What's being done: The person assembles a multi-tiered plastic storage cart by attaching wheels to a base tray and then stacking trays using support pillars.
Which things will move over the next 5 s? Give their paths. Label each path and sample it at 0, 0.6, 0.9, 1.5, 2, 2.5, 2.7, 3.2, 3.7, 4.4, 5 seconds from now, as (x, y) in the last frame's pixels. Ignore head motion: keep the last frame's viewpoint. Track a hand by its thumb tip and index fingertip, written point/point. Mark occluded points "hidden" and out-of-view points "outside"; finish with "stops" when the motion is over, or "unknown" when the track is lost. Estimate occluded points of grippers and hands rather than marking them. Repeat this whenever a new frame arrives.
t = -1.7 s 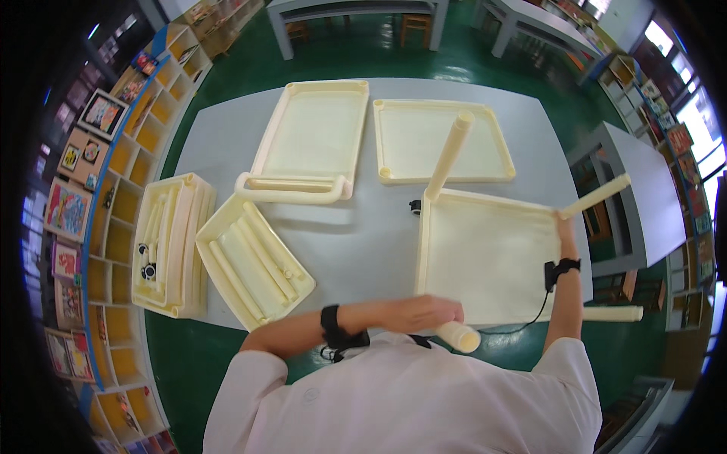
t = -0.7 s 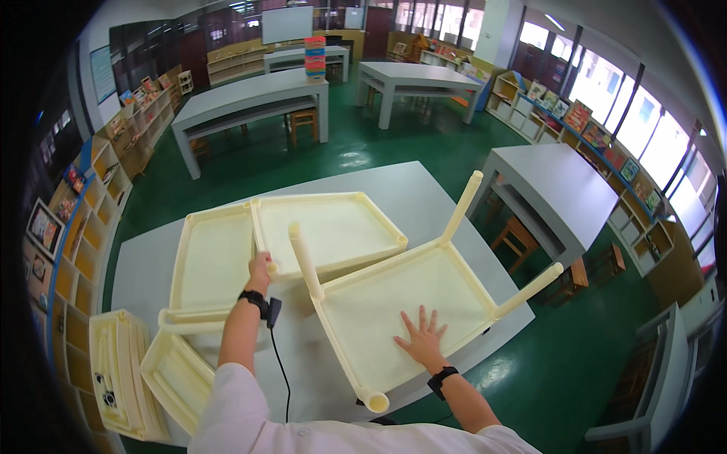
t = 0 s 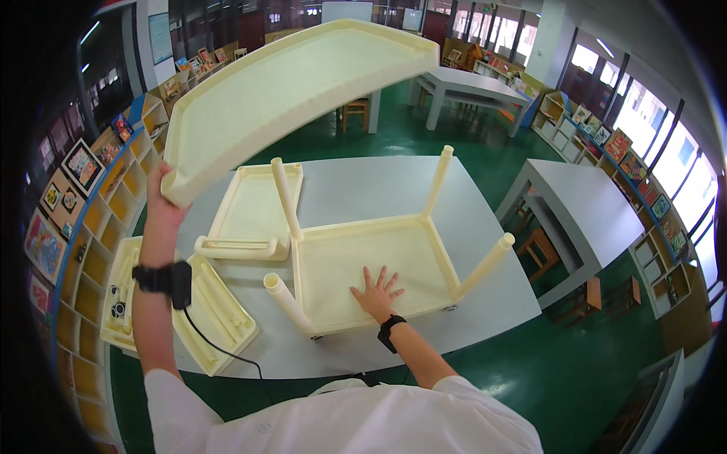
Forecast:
cream wheeled cart base with pillars: (373, 270) (358, 293) (358, 293) (358, 293) (358, 293) (358, 293) (358, 293) (358, 293) (358, 293) (376, 309) (376, 279)
cream plain shelf tray: (295, 100) (386, 207) (387, 209) (399, 214) (391, 213) (376, 210) (358, 209) (341, 221) (351, 211) (357, 202) (395, 199)
left hand: (170, 170)/(182, 157) (210, 225)/(238, 206) (211, 238)/(232, 226) (212, 240)/(227, 237) (216, 242)/(232, 239) (201, 235)/(229, 232) (205, 267)/(236, 253) (215, 266)/(249, 259) (215, 244)/(232, 238) (299, 260)/(309, 243) (303, 230)/(301, 207)
right hand: (354, 288)/(369, 267) (527, 234)/(519, 227) (502, 219)/(475, 215) (506, 216)/(482, 220) (512, 221)/(487, 222) (505, 225)/(493, 215) (510, 223)/(519, 207) (356, 272)/(337, 251) (363, 272)/(345, 246) (483, 203)/(472, 186) (453, 283)/(455, 251)

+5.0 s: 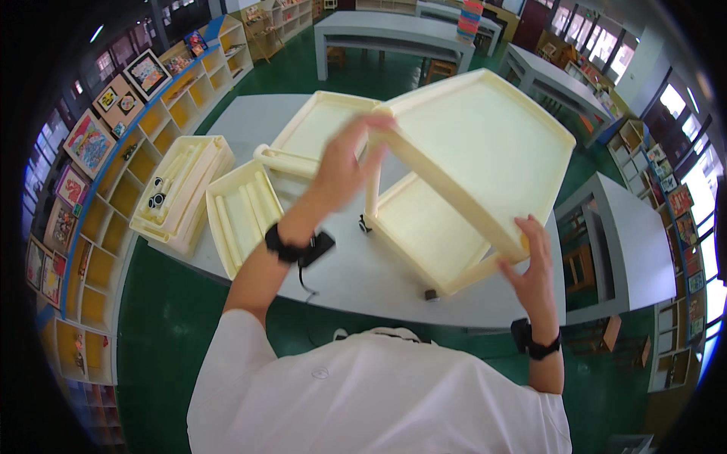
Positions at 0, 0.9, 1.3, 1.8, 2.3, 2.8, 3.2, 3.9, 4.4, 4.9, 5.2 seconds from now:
cream wheeled cart base with pillars: (429, 233) (461, 209) (444, 208) (457, 249) (461, 278) (459, 270) (457, 287) (453, 209) (452, 202) (437, 212) (434, 224)
cream plain shelf tray: (483, 153) (527, 154) (523, 160) (510, 169) (504, 174) (507, 171) (505, 189) (500, 146) (493, 135) (470, 132) (475, 144)
cream support pillar: (250, 216) (250, 216) (250, 216) (250, 216) (250, 216) (250, 216) (250, 216) (250, 216) (225, 199) (284, 39) (436, 39)
cream support pillar: (260, 212) (260, 212) (260, 212) (260, 212) (260, 212) (260, 212) (260, 212) (260, 212) (235, 193) (296, 38) (461, 49)
left hand: (386, 154)/(391, 131) (580, 246)/(591, 241) (571, 264)/(589, 254) (466, 175)/(462, 165) (457, 233)/(466, 189) (480, 232)/(470, 196) (424, 260)/(440, 253) (265, 227)/(271, 226) (240, 195)/(228, 177) outside outside
right hand: (510, 255)/(522, 224) (546, 263)/(551, 255) (543, 257)/(546, 252) (582, 252)/(579, 254) (635, 227)/(633, 215) (626, 224)/(629, 217) (516, 285)/(531, 263) (513, 224)/(519, 222) (544, 236)/(560, 227) (552, 177)/(551, 179) (425, 96)/(449, 68)

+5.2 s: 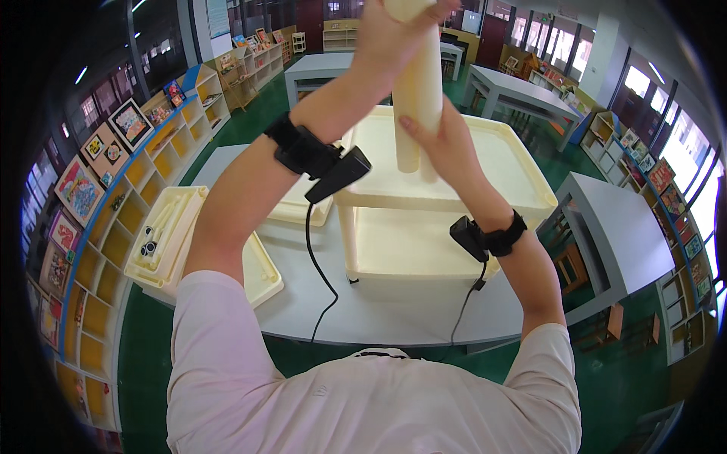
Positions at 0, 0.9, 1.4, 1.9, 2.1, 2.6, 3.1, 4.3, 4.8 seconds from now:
cream wheeled cart base with pillars: (409, 244) (409, 244) (409, 244) (409, 244) (421, 251) (438, 253) (462, 263) (426, 287) (367, 223)
cream plain shelf tray: (477, 159) (477, 159) (477, 159) (477, 159) (436, 155) (495, 174) (515, 186) (466, 203) (404, 164)
cream support pillar: (407, 79) (338, 112) (292, 109) (294, 114) (310, 133) (584, 216) (606, 238) (602, 207) (551, 158)
cream support pillar: (428, 85) (599, 153) (583, 139) (592, 143) (589, 143) (609, 154) (565, 122) (506, 99) (393, 67)
cream support pillar: (224, 273) (224, 273) (224, 273) (224, 273) (224, 273) (224, 273) (237, 260) (394, 143) (501, 163)
left hand: (442, 2)/outside (362, 61)/(359, 63) (318, 62)/(318, 64) (306, 60)/(310, 64) (313, 74)/(321, 82) (232, 269)/(225, 274) (244, 270)/(248, 268) (428, 122)/(419, 134) (461, 237)/(467, 203)
right hand: (403, 130)/(420, 103) (587, 154)/(583, 168) (571, 152)/(570, 165) (557, 159)/(555, 170) (568, 163)/(562, 169) (606, 184)/(607, 182) (572, 270)/(571, 258) (559, 260)/(550, 237) (523, 254)/(520, 243)

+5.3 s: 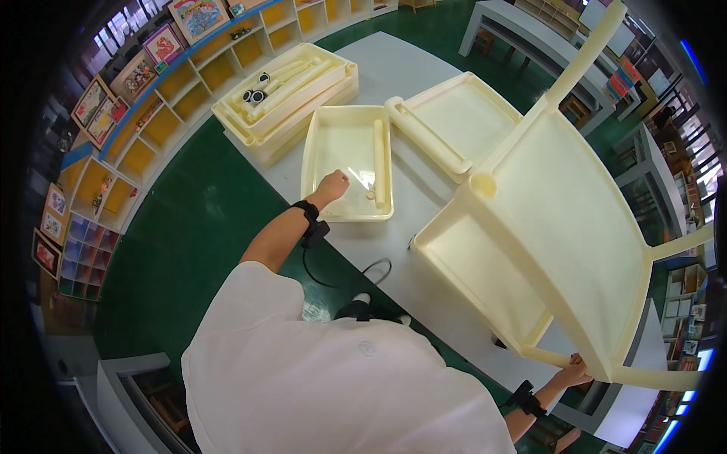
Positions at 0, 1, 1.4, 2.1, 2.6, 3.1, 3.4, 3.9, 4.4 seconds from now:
cream wheeled cart base with pillars: (483, 272) (477, 296) (477, 292) (482, 293) (515, 322) (525, 328) (530, 315) (562, 289) (567, 278)
cream plain shelf tray: (565, 233) (560, 239) (559, 229) (561, 233) (601, 305) (610, 301) (611, 281) (627, 268) (631, 255)
cream tray with handle: (457, 123) (457, 123) (457, 123) (457, 123) (457, 123) (457, 123) (485, 129) (509, 147) (519, 119)
cream support pillar: (684, 242) (694, 230) (691, 229) (694, 232) (702, 297) (698, 315) (699, 311) (701, 312) (701, 304)
cream support pillar: (586, 53) (559, 65) (550, 59) (563, 45) (630, 115) (652, 144) (648, 152) (640, 164) (665, 149)
cream support pillar: (657, 379) (662, 380) (662, 369) (668, 368) (663, 414) (657, 425) (660, 413) (676, 385) (678, 355)
cream support pillar: (379, 161) (337, 38) (523, 100) (553, 86) (644, 205) (640, 213) (601, 157) (602, 143) (627, 122)
left hand: (342, 186)/(344, 179) (307, 4)/(312, 9) (572, 21)/(561, 29) (621, 119)/(595, 104) (634, 246)/(630, 235) (429, 167)/(433, 149) (430, 135)/(431, 141) (459, 112)/(459, 115) (478, 70)/(471, 78)
right hand: (594, 355)/(585, 356) (594, 359)/(588, 358) (595, 354)/(589, 354) (597, 355)/(593, 352) (601, 387)/(593, 389) (596, 405)/(591, 402) (601, 394)/(595, 393) (613, 368)/(608, 369) (605, 359)/(611, 368)

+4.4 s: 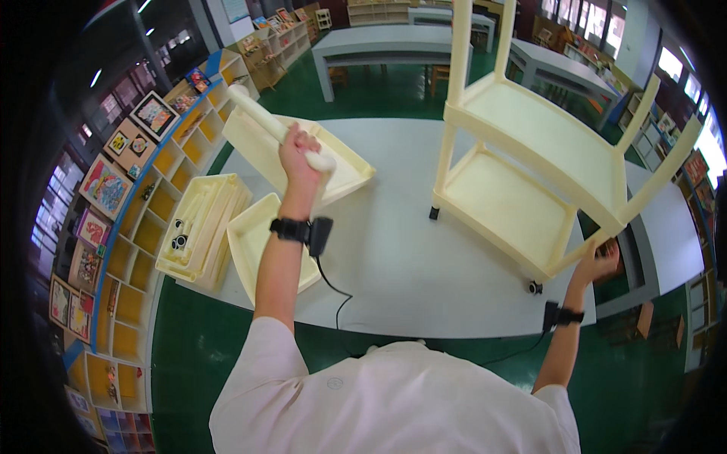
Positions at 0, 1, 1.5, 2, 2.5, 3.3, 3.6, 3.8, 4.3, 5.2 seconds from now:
cream wheeled cart base with pillars: (505, 208) (529, 219) (529, 219) (529, 219) (529, 219) (529, 219) (529, 219) (533, 221) (540, 212) (525, 206)
cream plain shelf tray: (545, 142) (559, 148) (559, 148) (559, 148) (559, 148) (559, 148) (559, 148) (567, 150) (578, 144) (586, 136)
cream tray with handle: (301, 153) (212, 74) (270, 40) (468, 12) outside (617, 40) (611, 33) (615, 30) (614, 36) (611, 39)
cream support pillar: (638, 113) (651, 130) (651, 130) (651, 130) (651, 130) (651, 130) (651, 130) (661, 135) (651, 117) (630, 103)
cream support pillar: (505, 36) (515, 41) (515, 41) (515, 41) (515, 41) (515, 41) (515, 41) (517, 39) (525, 45) (538, 48)
cream support pillar: (663, 170) (694, 202) (694, 202) (694, 202) (694, 202) (655, 180) (657, 183) (664, 186) (664, 164) (654, 158)
cream support pillar: (460, 48) (477, 27) (477, 27) (477, 27) (477, 27) (477, 27) (477, 27) (509, 60) (533, 62) (528, 67)
left hand: (298, 123)/(297, 133) (376, 178)/(365, 164) (306, 353)/(317, 328) unknown
right hand: (595, 238)/(608, 240) (365, 93)/(375, 118) (501, 106)/(494, 130) (680, 118)/(681, 125) unknown

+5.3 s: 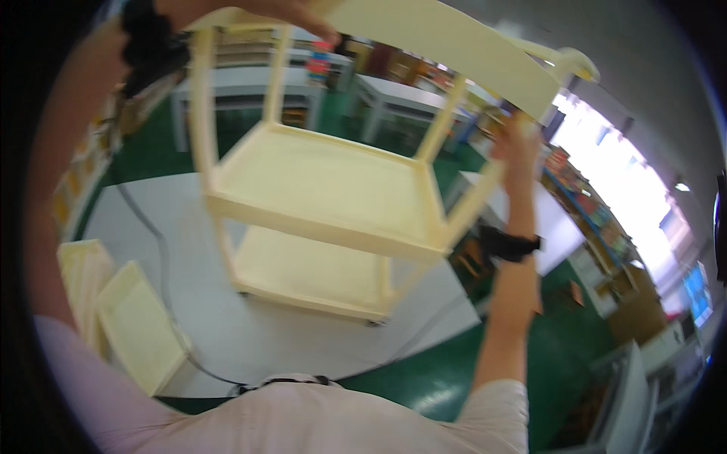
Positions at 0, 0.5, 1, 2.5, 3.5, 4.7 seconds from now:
cream wheeled cart base with pillars: (312, 272) (312, 272) (312, 272) (317, 287) (311, 309) (324, 260)
cream plain shelf tray: (329, 187) (329, 187) (329, 187) (328, 198) (315, 208) (344, 181)
cream tray with handle: (403, 28) (389, 21) (401, 14) (346, 37) (382, 44) (395, 49)
cream support pillar: (442, 119) (442, 119) (442, 119) (400, 110) (276, 96) (250, 128)
cream support pillar: (277, 74) hidden hidden (233, 103) (246, 150) (461, 198)
cream support pillar: (483, 187) (497, 160) (497, 160) (485, 167) (391, 117) (331, 87)
cream support pillar: (202, 108) (202, 108) (232, 112) (165, 169) (463, 212) (460, 148)
left hand: (346, 46)/outside outside outside unknown
right hand: (509, 119)/(511, 124) (412, 119)/(435, 102) (228, 93)/(235, 108) (525, 73)/(558, 67) (555, 84)/(528, 68) (553, 92)/(532, 97)

